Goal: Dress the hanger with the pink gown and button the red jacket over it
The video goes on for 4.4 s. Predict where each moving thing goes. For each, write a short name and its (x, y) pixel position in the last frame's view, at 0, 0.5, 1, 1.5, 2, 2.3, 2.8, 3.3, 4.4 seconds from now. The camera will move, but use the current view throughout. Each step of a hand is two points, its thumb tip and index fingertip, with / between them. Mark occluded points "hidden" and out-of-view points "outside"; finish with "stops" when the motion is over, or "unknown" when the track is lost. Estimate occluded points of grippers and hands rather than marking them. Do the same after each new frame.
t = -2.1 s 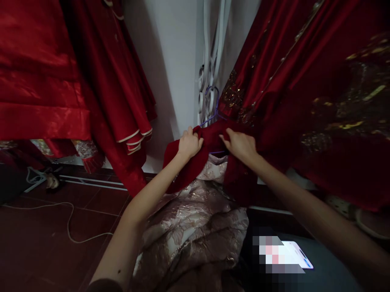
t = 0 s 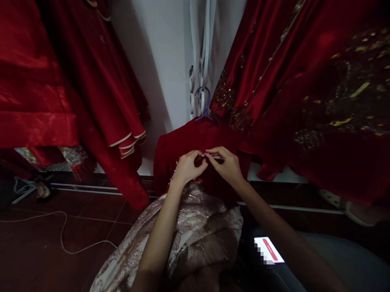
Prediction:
left hand: (205, 160)/(206, 158) (204, 159)/(205, 159) (204, 160)/(206, 153) (181, 165)/(183, 162) (184, 168)/(182, 164) (185, 167)/(182, 162) (184, 166)/(182, 160) (184, 165)/(181, 159) (180, 166)/(181, 163)
right hand: (209, 156)/(206, 153) (207, 156)/(205, 150) (208, 160)/(214, 146) (208, 177)/(210, 164) (227, 168)/(230, 159) (193, 172)/(193, 162) (185, 164)/(184, 159) stops

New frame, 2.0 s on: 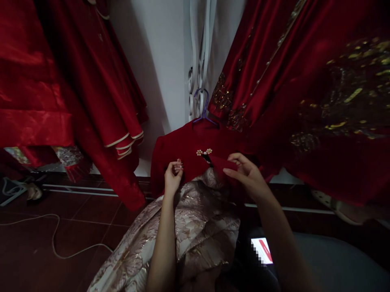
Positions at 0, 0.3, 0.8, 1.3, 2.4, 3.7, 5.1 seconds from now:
left hand: (183, 170)/(181, 165) (184, 168)/(180, 163) (182, 168)/(180, 161) (182, 167)/(179, 160) (178, 167)/(179, 165) (191, 192)/(191, 185) (187, 187)/(190, 185)
right hand: (226, 170)/(229, 161) (192, 174)/(192, 164) (183, 166)/(182, 160) (183, 167)/(183, 163) (184, 165)/(182, 161) (206, 181)/(209, 177) (194, 184)/(192, 182)

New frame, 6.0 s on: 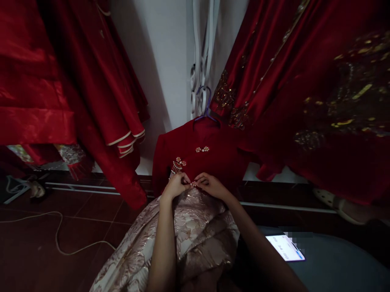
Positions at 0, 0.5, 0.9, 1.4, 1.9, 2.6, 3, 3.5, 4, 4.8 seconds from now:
short red jacket with gold clasps: (202, 157) (201, 156) (201, 156) (202, 157) (202, 157) (202, 157) (204, 158) (205, 157) (204, 144) (167, 175)
left hand: (191, 187)/(190, 183) (192, 185)/(190, 184) (188, 169)/(186, 168) (180, 164)/(182, 163) (181, 165)/(182, 164) (205, 151)/(203, 149) (207, 152)/(205, 149) (205, 149)/(207, 147) (173, 138)/(172, 123) (162, 141)/(167, 138)
right hand: (196, 183)/(196, 180) (195, 186)/(195, 182) (201, 188)/(199, 185) (204, 194)/(201, 190) (203, 193)/(200, 189) (232, 197)/(227, 191) (232, 198)/(226, 193) (214, 141)/(211, 135) (213, 135)/(228, 135) (246, 138)/(241, 140)

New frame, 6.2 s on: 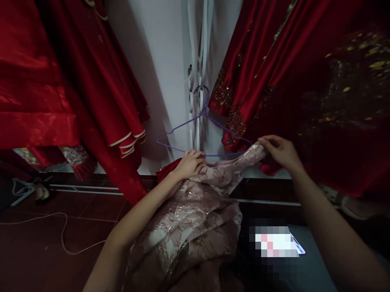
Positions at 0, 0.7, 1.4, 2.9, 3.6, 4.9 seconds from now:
short red jacket with gold clasps: (168, 171) (168, 171) (168, 171) (166, 172) (159, 167) (172, 160)
left hand: (206, 165)/(205, 165) (208, 166)/(208, 167) (162, 144)/(165, 145) (166, 151)/(167, 150) (161, 142)/(160, 144) (185, 129)/(181, 128)
right hand: (258, 141)/(257, 140) (253, 134)/(253, 133) (237, 128)/(238, 129) (233, 129)/(237, 131) (232, 131)/(234, 132) (215, 138)/(219, 145)

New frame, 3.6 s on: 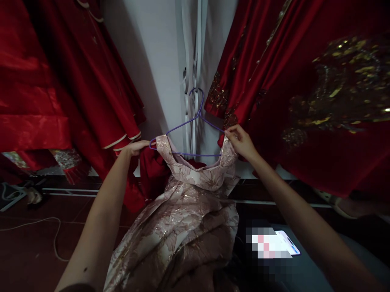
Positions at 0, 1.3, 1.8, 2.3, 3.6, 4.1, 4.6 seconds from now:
short red jacket with gold clasps: (154, 170) (165, 164) (159, 163) (170, 159) (195, 152) (198, 154) (197, 157)
left hand: (157, 145)/(156, 147) (180, 131)/(176, 131) (177, 133)/(173, 133) (176, 137)/(176, 135) (184, 143)/(182, 140) (192, 157)/(190, 149) (190, 162)/(185, 158)
right hand: (226, 133)/(228, 134) (209, 141)/(214, 147) unknown

